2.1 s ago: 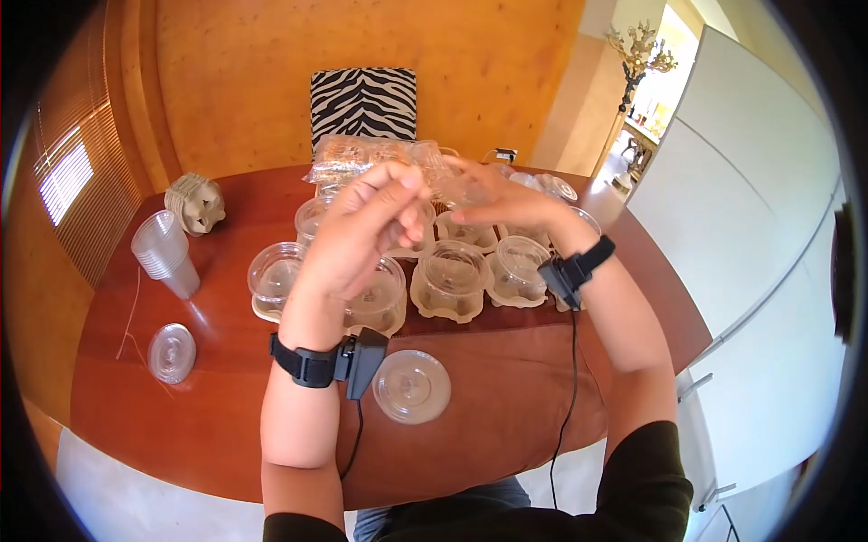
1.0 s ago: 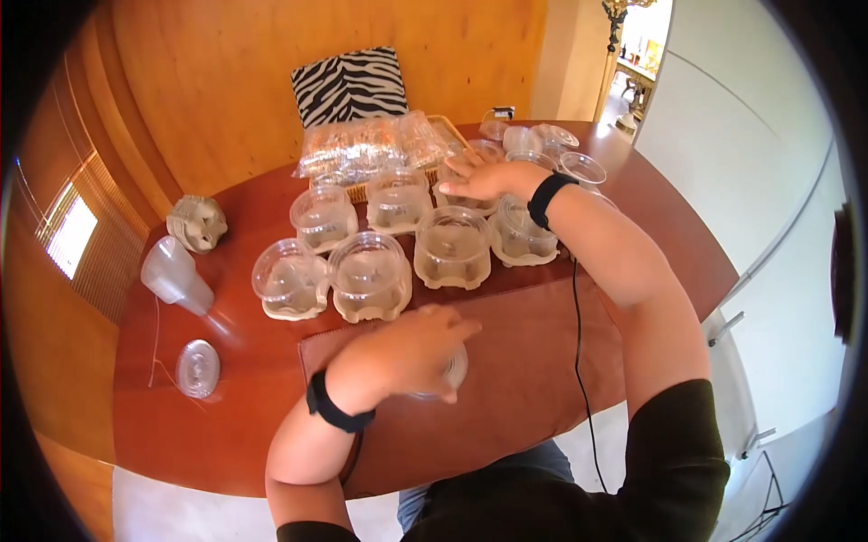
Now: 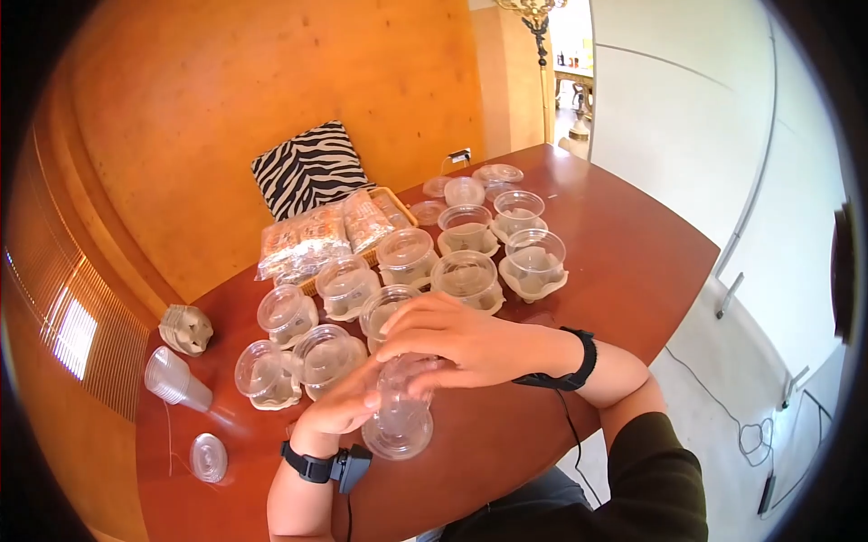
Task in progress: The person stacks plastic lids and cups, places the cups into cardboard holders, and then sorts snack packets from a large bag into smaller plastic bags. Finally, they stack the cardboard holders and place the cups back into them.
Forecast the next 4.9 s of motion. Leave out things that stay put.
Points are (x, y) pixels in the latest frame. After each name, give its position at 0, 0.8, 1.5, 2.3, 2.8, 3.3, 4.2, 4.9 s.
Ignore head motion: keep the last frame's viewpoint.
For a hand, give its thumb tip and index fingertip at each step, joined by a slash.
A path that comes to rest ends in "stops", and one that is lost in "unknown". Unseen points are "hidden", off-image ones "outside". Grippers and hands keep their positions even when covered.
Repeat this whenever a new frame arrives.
clear round plastic lid: (406, 383) (416, 396) (464, 212) (464, 231) stops
clear round plastic lid: (397, 430) (397, 430) (397, 430) (409, 425) (411, 427) (417, 444) (344, 339) (326, 334)
left hand: (377, 397)/(413, 335) (398, 373)/(419, 375) (403, 461)/(424, 394) (407, 426)/(404, 391) (405, 429)/(401, 394) (415, 435)/(406, 402) (320, 320)/(330, 324) (323, 332)/(342, 340)
right hand: (416, 395)/(385, 355) (436, 426)/(366, 375) (445, 250)/(444, 196) (436, 242)/(448, 205) (439, 252)/(447, 209) (431, 230)/(441, 196) (365, 381)/(334, 305) (359, 364)/(350, 328)

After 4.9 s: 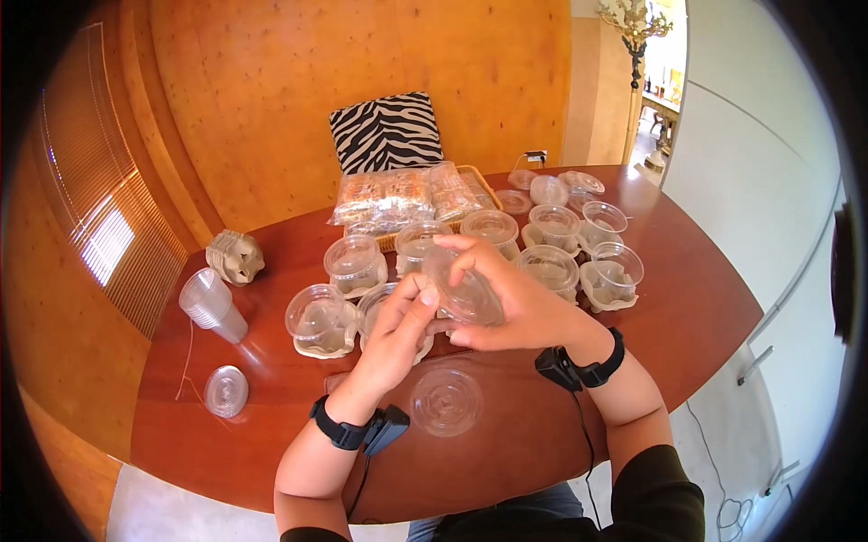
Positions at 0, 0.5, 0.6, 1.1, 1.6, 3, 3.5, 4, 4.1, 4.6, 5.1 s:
clear round plastic lid: (461, 286) (470, 262) (468, 267) (575, 242) (620, 259) (611, 268) (617, 268) stops
clear round plastic lid: (446, 402) (446, 402) (446, 402) (446, 402) (446, 402) (486, 422) (509, 425) (460, 340) (469, 322) (480, 276) (553, 224)
left hand: (428, 286)/(442, 300) (444, 290)/(438, 276) (444, 288)/(442, 281) (483, 400)/(489, 338) (468, 434)/(493, 378) (485, 408)/(482, 385) (505, 399)/(496, 388) (442, 299)/(439, 294) (444, 302)/(438, 294) (448, 292)/(437, 277) (500, 338)/(498, 318)
right hand: (458, 328)/(458, 289) (482, 256)/(488, 211) (462, 299)/(475, 217) (555, 280)/(566, 208) (599, 283)/(608, 234) (590, 266)/(589, 243) (584, 271)/(592, 241) (444, 380)/(443, 314) (447, 355)/(455, 301) (506, 262)/(505, 226) (517, 276)/(520, 184)

